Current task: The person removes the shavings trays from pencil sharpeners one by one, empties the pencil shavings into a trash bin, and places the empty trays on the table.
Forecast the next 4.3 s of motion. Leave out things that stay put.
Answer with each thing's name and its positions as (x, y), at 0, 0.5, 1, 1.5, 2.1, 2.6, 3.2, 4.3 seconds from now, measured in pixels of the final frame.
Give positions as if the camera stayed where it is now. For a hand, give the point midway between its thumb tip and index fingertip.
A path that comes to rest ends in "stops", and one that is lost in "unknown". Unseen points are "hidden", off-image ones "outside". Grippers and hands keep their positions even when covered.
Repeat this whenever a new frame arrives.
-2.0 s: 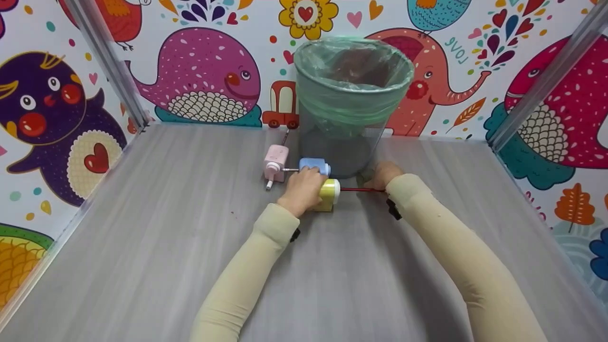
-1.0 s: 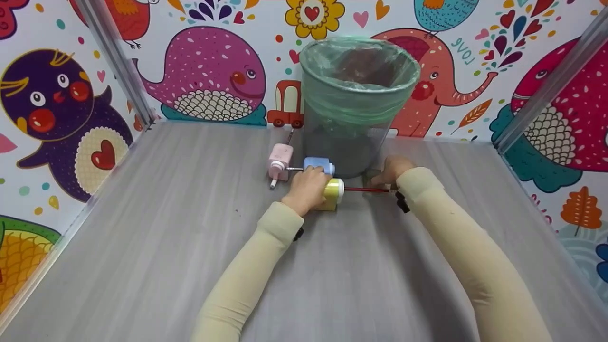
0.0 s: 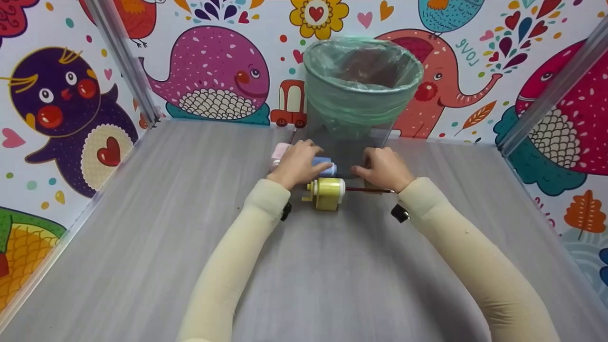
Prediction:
blue pencil sharpener with short pencil: (322, 167) (322, 167) (322, 167) (320, 164) (308, 163) (305, 163) (331, 188) (330, 219)
left hand: (327, 166) (322, 170) (321, 171) (319, 164) (307, 159) (304, 158) (331, 184) (329, 218)
right hand: (357, 175) (341, 179) (340, 176) (344, 175) (348, 172) (352, 170) (357, 169) (354, 175)

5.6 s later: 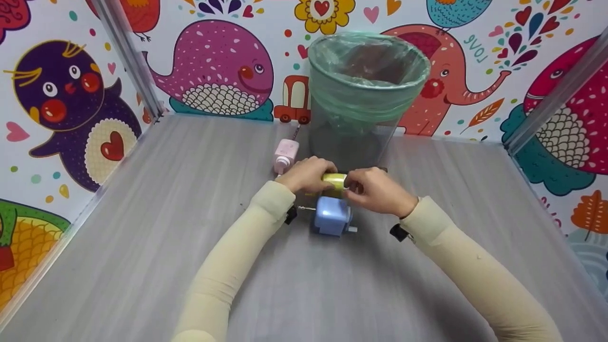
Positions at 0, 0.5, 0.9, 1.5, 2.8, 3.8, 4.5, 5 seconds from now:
yellow pencil sharpener with red pencil: (333, 184) (333, 178) (334, 176) (333, 173) (335, 168) stops
left hand: (335, 185) (335, 175) (336, 171) (335, 169) (340, 214) (334, 190) (326, 203) (329, 204)
right hand: (344, 196) (345, 198) (345, 199) (348, 200) (360, 197) (355, 205) stops

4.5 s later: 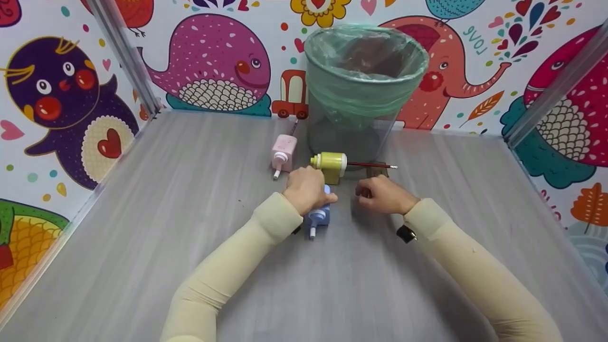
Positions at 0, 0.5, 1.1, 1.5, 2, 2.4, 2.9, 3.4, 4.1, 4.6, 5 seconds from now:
blue pencil sharpener with short pencil: (320, 208) (322, 203) (328, 190) (330, 185) stops
left hand: (324, 199) (327, 200) (329, 189) (333, 183) stops
right hand: (358, 202) (356, 205) (355, 213) (349, 215) (342, 204) (340, 202) (336, 198) (333, 199) stops

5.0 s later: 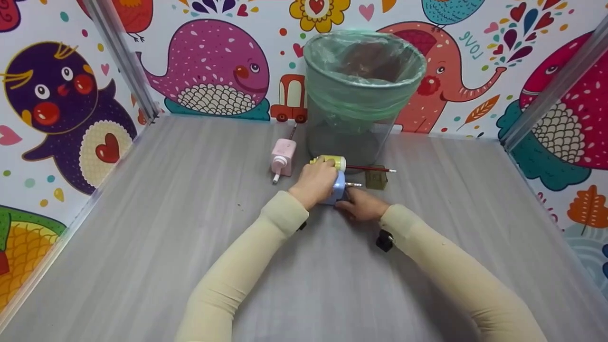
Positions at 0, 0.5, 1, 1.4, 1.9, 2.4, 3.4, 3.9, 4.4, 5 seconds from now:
clear plastic shavings tray: hidden hidden hidden hidden hidden hidden (347, 196) (350, 196) (355, 197) (367, 190)
right hand: (335, 207) (335, 206) (335, 206) (334, 204) (333, 207) (333, 205) (339, 207) (340, 203) (355, 201) (371, 193)

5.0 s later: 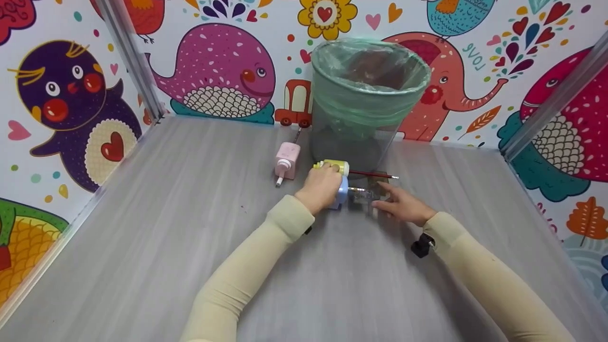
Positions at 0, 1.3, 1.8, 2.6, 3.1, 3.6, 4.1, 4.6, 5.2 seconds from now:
clear plastic shavings tray: (370, 196) (391, 159) (404, 125) (405, 77) (395, 67) (399, 60) (398, 60) (397, 63) (396, 72)
right hand: (373, 198) (394, 163) (408, 127) (409, 76) (401, 65) (398, 65) (397, 70) (397, 73) (400, 78)

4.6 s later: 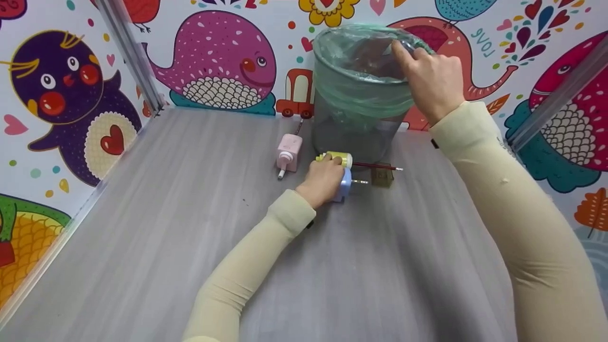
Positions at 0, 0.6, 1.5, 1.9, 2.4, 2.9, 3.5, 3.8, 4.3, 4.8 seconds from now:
clear plastic shavings tray: (403, 50) (401, 60) (433, 71) (417, 116) (399, 180) (382, 196) stops
right hand: (403, 62) (405, 66) (432, 79) (417, 125) (398, 196) (382, 211) (380, 210) (379, 207) (381, 207) (384, 195)

